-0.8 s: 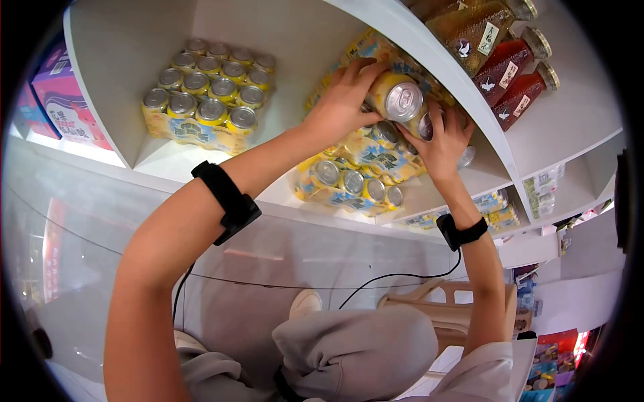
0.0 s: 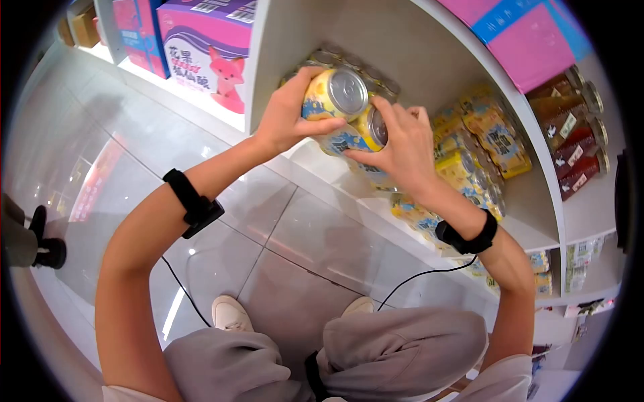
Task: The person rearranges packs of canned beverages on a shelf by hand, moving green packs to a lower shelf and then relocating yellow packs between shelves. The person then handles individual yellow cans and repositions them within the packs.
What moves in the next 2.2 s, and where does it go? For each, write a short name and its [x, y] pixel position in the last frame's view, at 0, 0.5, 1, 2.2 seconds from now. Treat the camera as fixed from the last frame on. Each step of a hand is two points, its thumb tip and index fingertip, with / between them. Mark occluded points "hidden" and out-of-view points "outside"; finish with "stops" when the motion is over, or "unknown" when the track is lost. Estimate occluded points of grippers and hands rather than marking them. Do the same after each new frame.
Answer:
yellow beverage can: [335, 95] [296, 118] [291, 113] [283, 105]
yellow beverage can: [368, 128] [322, 137] [312, 131] [310, 123]
left hand: [347, 125]/[328, 75] [305, 124]/[293, 99] [294, 115]/[289, 99] [320, 125]/[328, 113]
right hand: [354, 154]/[373, 104] [313, 159]/[320, 122] [307, 151]/[313, 117] [349, 169]/[361, 164]

